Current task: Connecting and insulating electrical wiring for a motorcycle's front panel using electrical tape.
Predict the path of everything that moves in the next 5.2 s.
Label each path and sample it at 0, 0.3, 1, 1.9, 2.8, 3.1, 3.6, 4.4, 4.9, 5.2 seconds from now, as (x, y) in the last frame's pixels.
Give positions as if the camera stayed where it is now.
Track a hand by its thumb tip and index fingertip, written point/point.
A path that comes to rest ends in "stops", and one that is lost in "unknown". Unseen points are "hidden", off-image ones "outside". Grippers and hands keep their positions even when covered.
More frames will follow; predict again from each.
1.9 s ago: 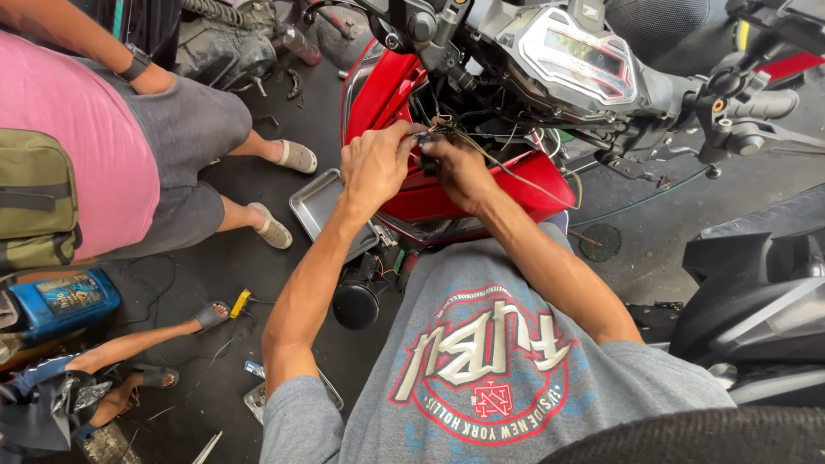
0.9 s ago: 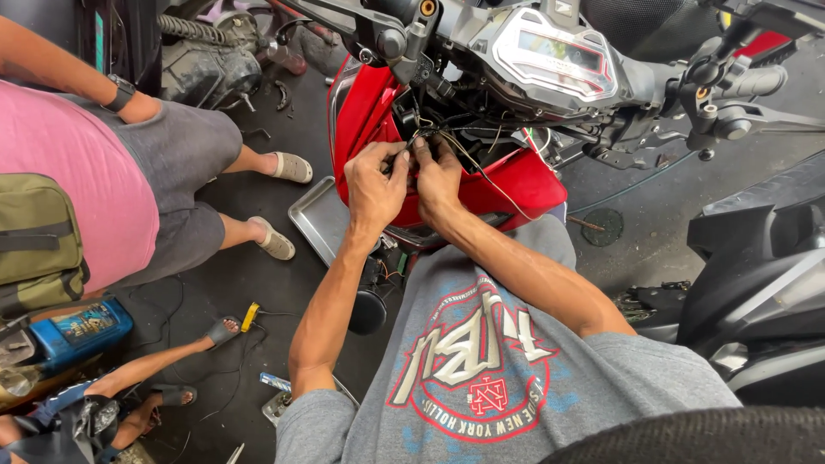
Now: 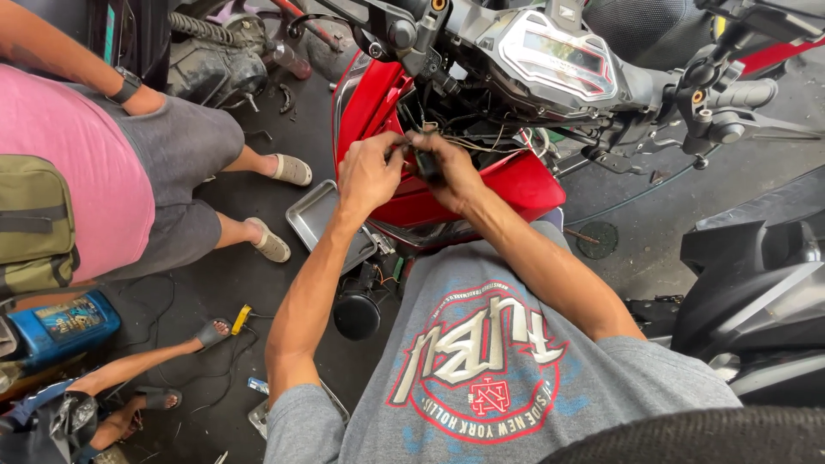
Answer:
black electrical tape roll with green core: (427, 162) (420, 149) (423, 108) (406, 120) (417, 163) (421, 166) (419, 165) hidden hidden hidden
black wire harness with blue connector: (406, 142) (412, 135) (414, 141) (404, 152) (420, 138) (418, 142) (418, 138) (431, 136) stops
left hand: (397, 150)/(407, 145) (405, 140)/(409, 138) (419, 143)/(417, 144) (411, 158)/(411, 148) (419, 146)/(421, 135) (418, 147)/(423, 134) (416, 149)/(422, 134) (427, 148)/(430, 136) (437, 150)/(431, 134) (439, 150)/(436, 135)
right hand: (411, 134)/(412, 131) (417, 146)/(418, 149) (420, 137)/(412, 141) (415, 135)/(433, 100) (437, 144)/(447, 126) (433, 164)/(437, 119) (440, 149)/(437, 135) (445, 142)/(434, 128) (444, 148)/(437, 132) (453, 143)/(446, 128)

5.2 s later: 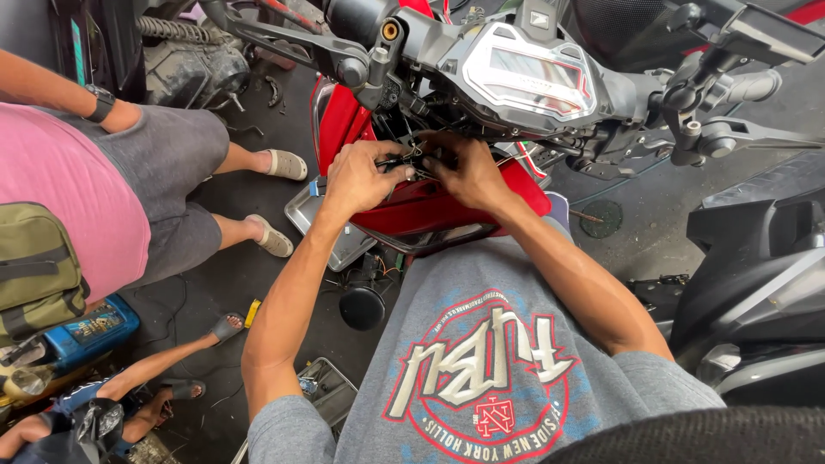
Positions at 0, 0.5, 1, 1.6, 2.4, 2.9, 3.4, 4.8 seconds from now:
black wire harness with blue connector: (404, 157) (401, 147) (394, 148) (391, 149) (396, 160) (387, 145) stops
long thin beige wires: hidden hidden hidden (428, 168) (433, 208) (430, 194) (406, 174) (506, 199)
left hand: (412, 170)/(409, 153) (408, 160)/(409, 144) (401, 161)/(404, 140) (401, 164)/(401, 141) (406, 169)/(399, 153) (396, 149)/(396, 136) (396, 156)/(400, 143) (406, 151)/(401, 145)
right hand: (427, 161)/(419, 145) (420, 155)/(415, 148) (417, 141)/(419, 147) (460, 182)/(457, 167) (457, 222)/(444, 209) (425, 169)/(424, 146) (410, 174)/(422, 169) (627, 275)/(633, 262)

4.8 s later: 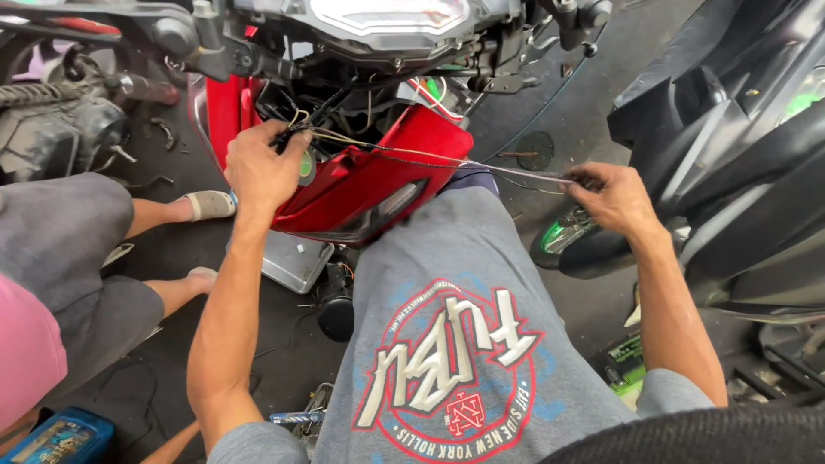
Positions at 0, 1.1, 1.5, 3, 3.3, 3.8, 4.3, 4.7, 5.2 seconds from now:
black electrical tape roll with green core: (304, 168) (315, 170) (318, 173) (311, 165) (308, 155) (313, 152) (295, 123) (296, 133) (310, 147)
black wire harness with blue connector: (289, 134) (294, 141) (297, 144) (301, 142) (301, 137) (303, 139) (302, 165) (308, 157) (287, 163)
long thin beige wires: (432, 159) hidden hidden (432, 157) (432, 157) (432, 157) (434, 166) (426, 161) (355, 185)
left hand: (306, 138)/(299, 133) (314, 135)/(310, 150) (315, 142)/(306, 135) (293, 133)/(301, 145) (295, 139)/(302, 129) (305, 144)/(305, 138) (294, 137)/(293, 154) (316, 153)/(297, 150) (311, 159)/(290, 150)

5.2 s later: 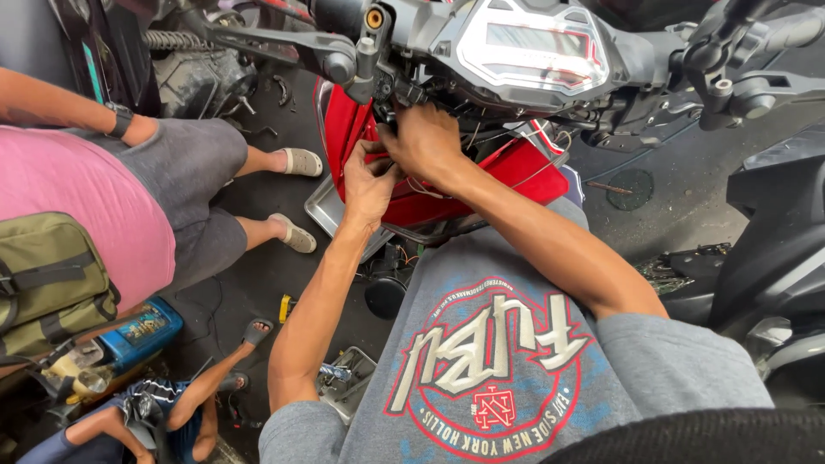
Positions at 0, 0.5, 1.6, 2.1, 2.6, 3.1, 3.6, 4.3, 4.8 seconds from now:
black electrical tape roll with green core: (408, 152) (419, 173) (400, 132) (398, 139) (393, 139) (394, 139) (389, 137) (405, 166) (415, 185)
black wire harness with blue connector: (383, 160) (402, 150) (409, 149) (412, 153) (415, 154) (416, 149) stops
long thin beige wires: (438, 195) (438, 195) (432, 187) (444, 195) (433, 181) (427, 176) (421, 177) stops
left hand: (405, 161)/(389, 148) (402, 155)/(400, 140) (417, 159)/(406, 138) (416, 156)/(397, 138) (408, 161)/(405, 149) (410, 162)/(408, 146) (403, 156)/(401, 139) (411, 153)/(416, 138) (413, 149)/(412, 157)
right hand: (382, 130)/(399, 127) (428, 166)/(437, 161) (441, 197)/(432, 196) (460, 218)/(454, 210) (449, 169)/(445, 163) (427, 152)/(442, 146) (430, 145)/(433, 149) (432, 147)/(443, 147) (426, 150)/(436, 149)

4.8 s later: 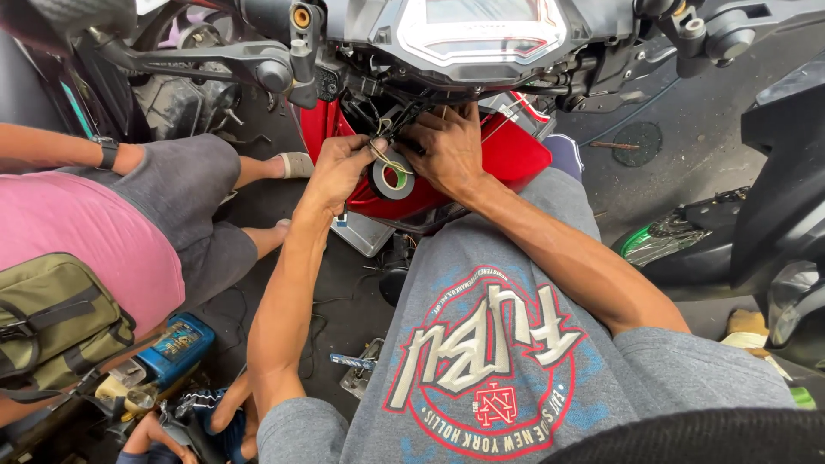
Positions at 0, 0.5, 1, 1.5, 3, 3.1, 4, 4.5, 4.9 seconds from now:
black electrical tape roll with green core: (393, 178) (389, 178) (386, 177) (388, 173) (390, 176) (391, 179) (384, 174) (381, 172) (378, 168)
long thin beige wires: (397, 165) (395, 169) (396, 165) (419, 161) (391, 184) (393, 189) (428, 187) (397, 211) (385, 213)
left hand: (385, 142)/(386, 150) (388, 142)/(387, 141) (385, 143)/(385, 144) (384, 143)/(384, 144) (383, 153)/(393, 143) (385, 154)/(392, 143) (391, 161)/(391, 148) (383, 143)/(387, 134) (376, 145)/(380, 133)
right hand: (396, 141)/(407, 139) (403, 143)/(408, 137) (402, 144)/(404, 136) (440, 182)/(430, 169) (387, 181)/(380, 180) (392, 184)/(382, 185) (450, 216)/(443, 213) (421, 277)/(425, 278) (430, 233)/(431, 224)

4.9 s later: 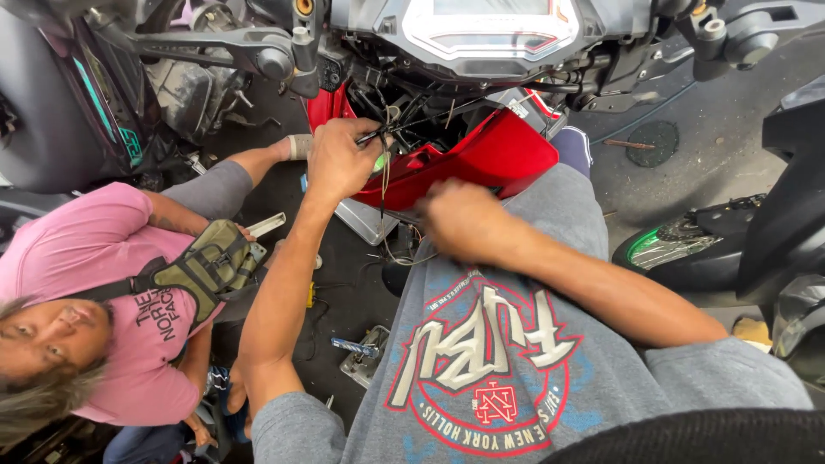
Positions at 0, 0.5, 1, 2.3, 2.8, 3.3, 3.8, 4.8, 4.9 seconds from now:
black electrical tape roll with green core: (379, 161) (369, 121) (372, 117) (362, 119) (391, 148) (398, 158) (387, 146) (383, 149) (384, 153)
black wire harness with blue connector: (374, 134) (392, 124) (389, 128) (361, 160) (365, 132) (375, 131) (368, 130) (377, 123) (375, 122)
long thin beige wires: (384, 206) (405, 209) (405, 209) (405, 209) (405, 209) hidden hidden hidden hidden
left hand: (378, 137)/(383, 126) (374, 139)/(386, 130) (369, 139)/(387, 124) (382, 157)/(368, 148) (371, 137)/(378, 121) (379, 146)/(384, 123) (376, 134)/(380, 118) (374, 123)/(379, 109) (374, 124)/(377, 108)
right hand: (428, 228)/(430, 219) (415, 121)/(391, 103) (407, 129)/(399, 119) (372, 124)/(347, 99) (399, 160)/(396, 129) (383, 164)/(382, 157) (380, 142)/(377, 137) (384, 155)/(384, 165) (381, 167)/(380, 166)

